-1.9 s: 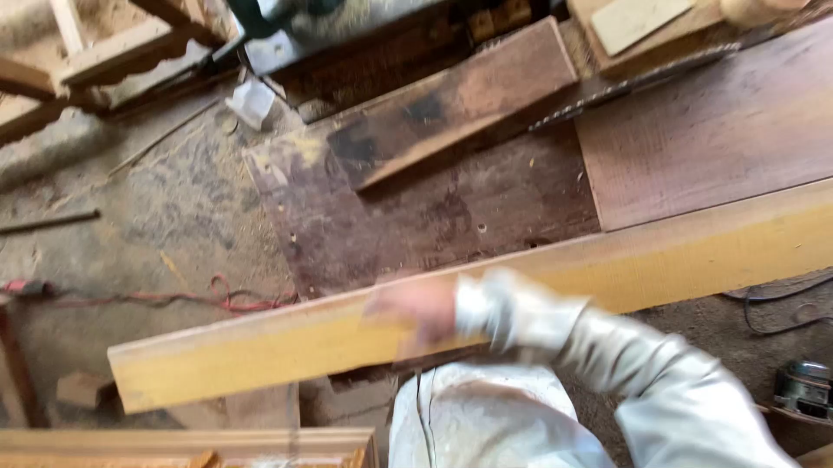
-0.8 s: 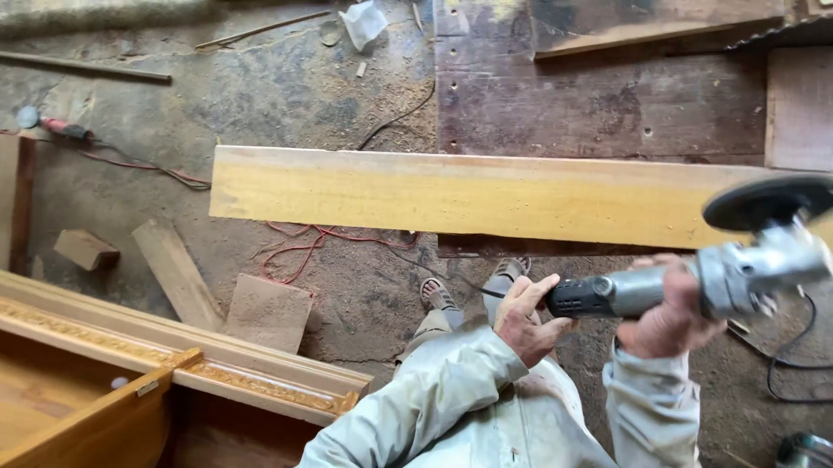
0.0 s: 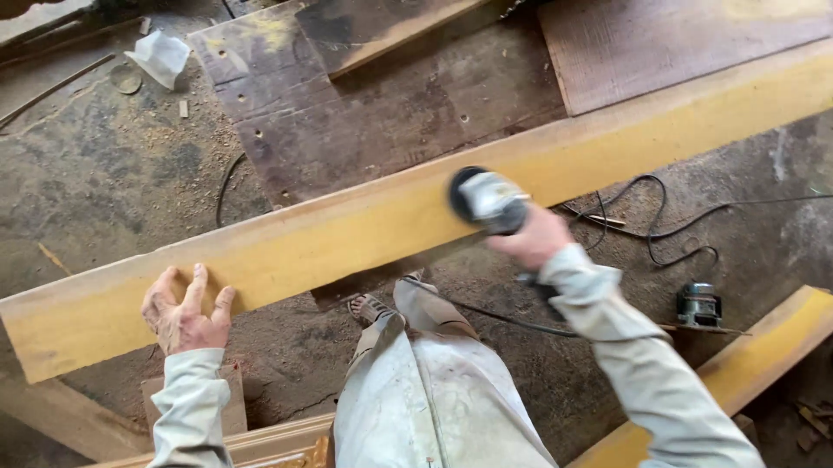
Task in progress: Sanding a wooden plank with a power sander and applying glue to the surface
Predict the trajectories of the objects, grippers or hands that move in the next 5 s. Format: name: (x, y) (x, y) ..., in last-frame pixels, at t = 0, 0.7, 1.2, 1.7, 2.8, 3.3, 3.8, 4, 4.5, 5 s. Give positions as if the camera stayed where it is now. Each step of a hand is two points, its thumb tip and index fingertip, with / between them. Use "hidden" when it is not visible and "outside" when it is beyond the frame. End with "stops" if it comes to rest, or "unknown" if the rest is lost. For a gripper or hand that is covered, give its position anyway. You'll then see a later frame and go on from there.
grey angle grinder with sanding disc: (505, 218) (420, 217) (326, 244) (589, 187) (442, 225) (175, 294) (157, 295) (342, 247) (540, 210) (497, 228)
long yellow wooden plank: (429, 208) (377, 236) (434, 207) (447, 224) (367, 240) (344, 246) (342, 242) (398, 219) (400, 236) (412, 236)
left hand: (233, 289)/(202, 268) (236, 295)/(209, 270) (89, 300)/(41, 285) (85, 312)/(25, 290) (64, 322)/(78, 311) (44, 326)/(93, 300) outside/(48, 303) outside/(51, 303) (2, 327)/(12, 305) (0, 327)/(4, 312)
right hand: (490, 241)/(501, 224) (407, 246)/(422, 229) (320, 271)/(347, 253) (566, 202)/(583, 201) (410, 244)/(447, 238) (148, 333)/(191, 300) (127, 333)/(179, 298) (318, 272)/(344, 255) (510, 221)/(531, 217) (469, 251)/(489, 245)

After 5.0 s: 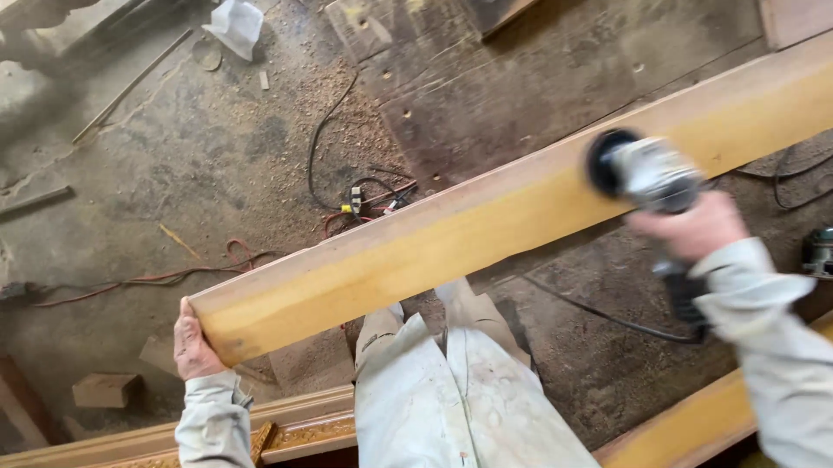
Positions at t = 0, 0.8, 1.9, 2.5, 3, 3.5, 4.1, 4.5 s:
grey angle grinder with sanding disc: (666, 192) (346, 309) (500, 284) (530, 274) (318, 348) (278, 367) (577, 271) (550, 272)
long yellow wooden plank: (534, 202) (421, 241) (504, 210) (462, 235) (412, 249) (429, 242) (472, 229) (464, 236)
left hand: (187, 318)/(184, 303) (182, 276)/(212, 290) (205, 294)/(211, 292) (204, 299)/(188, 307) (219, 291)/(208, 293) (231, 286)/(223, 285) (208, 296)/(192, 304) (204, 299)/(190, 306)
right hand: (631, 221)/(651, 211) (319, 342)/(367, 309) (471, 312)/(500, 301) (498, 300)/(526, 293) (301, 383)/(345, 349) (268, 401)/(307, 372) (544, 288)/(577, 290) (516, 296)/(544, 298)

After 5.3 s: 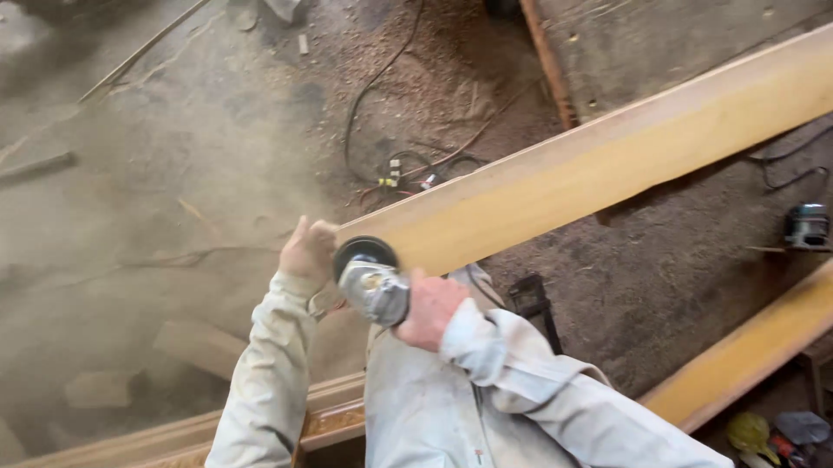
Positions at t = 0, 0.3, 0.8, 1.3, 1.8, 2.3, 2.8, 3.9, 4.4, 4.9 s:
grey angle grinder with sanding disc: (380, 292) (475, 229) (560, 195) (401, 248) (700, 163) outside outside outside (716, 171) outside
long yellow wooden plank: (599, 159) (628, 149) (614, 160) (647, 142) (706, 117) hidden hidden (654, 135) (663, 130) (651, 141)
left hand: (305, 215)/(324, 229) (307, 227)/(331, 239) (301, 231)/(333, 249) (291, 228)/(332, 243) (332, 240)/(317, 260) unknown
right hand: (391, 328)/(419, 295) (472, 262)/(502, 236) (538, 225)/(562, 220) (419, 276)/(438, 250) (681, 188)/(696, 180) outside outside outside (722, 190)/(737, 178) outside

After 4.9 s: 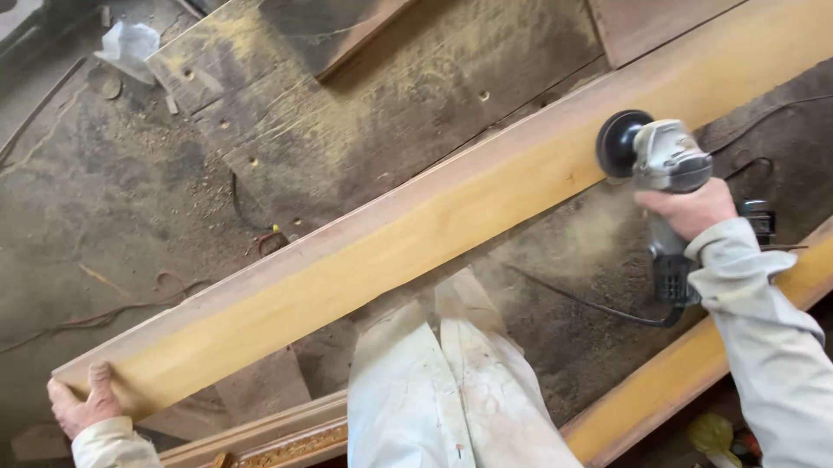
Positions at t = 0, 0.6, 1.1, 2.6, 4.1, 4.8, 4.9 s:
grey angle grinder with sanding disc: (670, 182) (398, 299) (656, 160) (766, 132) (745, 115) (519, 176) (597, 136)
long yellow wooden plank: (475, 198) (478, 187) (533, 161) (637, 115) (557, 154) (608, 122) (651, 99)
left hand: (103, 361)/(49, 379) (105, 352)/(50, 373) (369, 218)/(331, 193) (438, 176)/(438, 162) (435, 269)/(384, 205) (392, 238)/(342, 204) (457, 243)/(409, 193)
right hand: (634, 199)/(655, 198) (405, 331)/(434, 299) (631, 192)/(645, 187) (735, 159)/(748, 160) (700, 152)/(718, 138) (539, 204)/(546, 187) (599, 168)/(600, 159)

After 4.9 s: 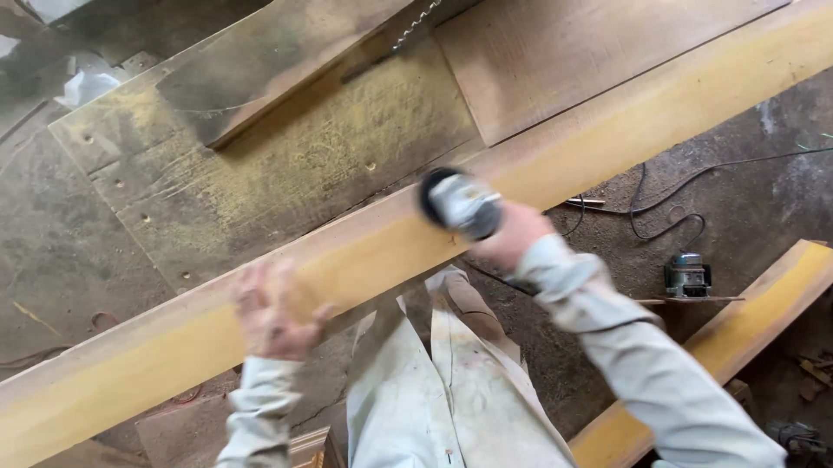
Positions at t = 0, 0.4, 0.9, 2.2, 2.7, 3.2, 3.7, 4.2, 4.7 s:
grey angle grinder with sanding disc: (471, 212) (669, 193) (454, 271) (548, 208) (444, 286) (578, 253) (464, 303) (550, 209) (785, 110)
long yellow wooden plank: (508, 185) (473, 201) (485, 221) (455, 243) (481, 226) (441, 252) (452, 235) (593, 172) (637, 157)
left hand: (335, 309)/(287, 261) (424, 283)/(411, 208) (290, 370)/(267, 300) (273, 318)/(242, 291) (269, 316)/(236, 289) (271, 319)/(240, 291) (272, 320)/(238, 290) (408, 239)/(392, 218) (410, 224)/(407, 220)
right hand: (471, 242)/(479, 231) (639, 206)/(649, 206) (449, 305)/(465, 277) (530, 233)/(553, 226) (441, 312)/(471, 293) (553, 278)/(572, 275) (460, 327)/(490, 309) (544, 230)/(564, 221) (758, 130)/(769, 131)

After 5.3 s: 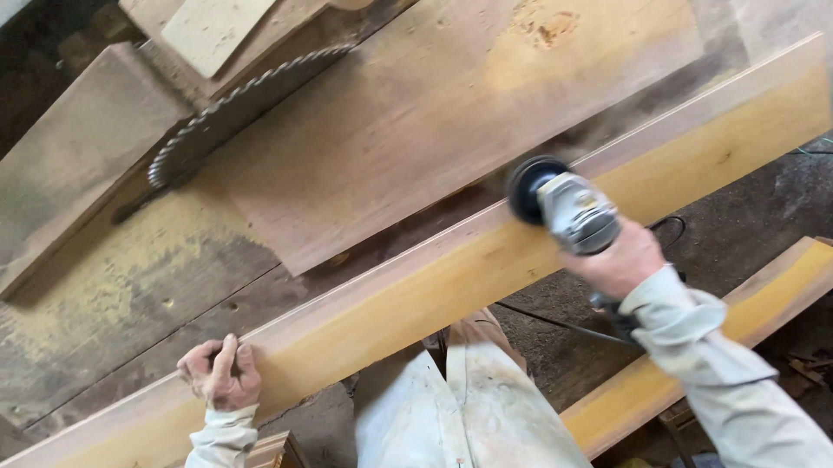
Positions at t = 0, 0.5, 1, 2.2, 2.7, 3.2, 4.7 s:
grey angle grinder with sanding disc: (586, 225) (407, 355) (551, 289) (543, 258) outside (689, 212) outside
long yellow wooden plank: (469, 266) (441, 274) (379, 315) (568, 201) (545, 209) (542, 218) (534, 205)
left hand: (244, 347)/(235, 338) (244, 336)/(236, 330) (245, 341)/(237, 335) (410, 260)/(395, 249) (398, 259)/(387, 253) (397, 259)/(385, 251) (397, 251)/(386, 244)
right hand: (560, 253)/(583, 241) (412, 389)/(440, 351) (520, 320)/(545, 307) (541, 294)/(567, 270) (795, 113)/(808, 108) (674, 235)/(694, 223) (795, 183)/(808, 180)

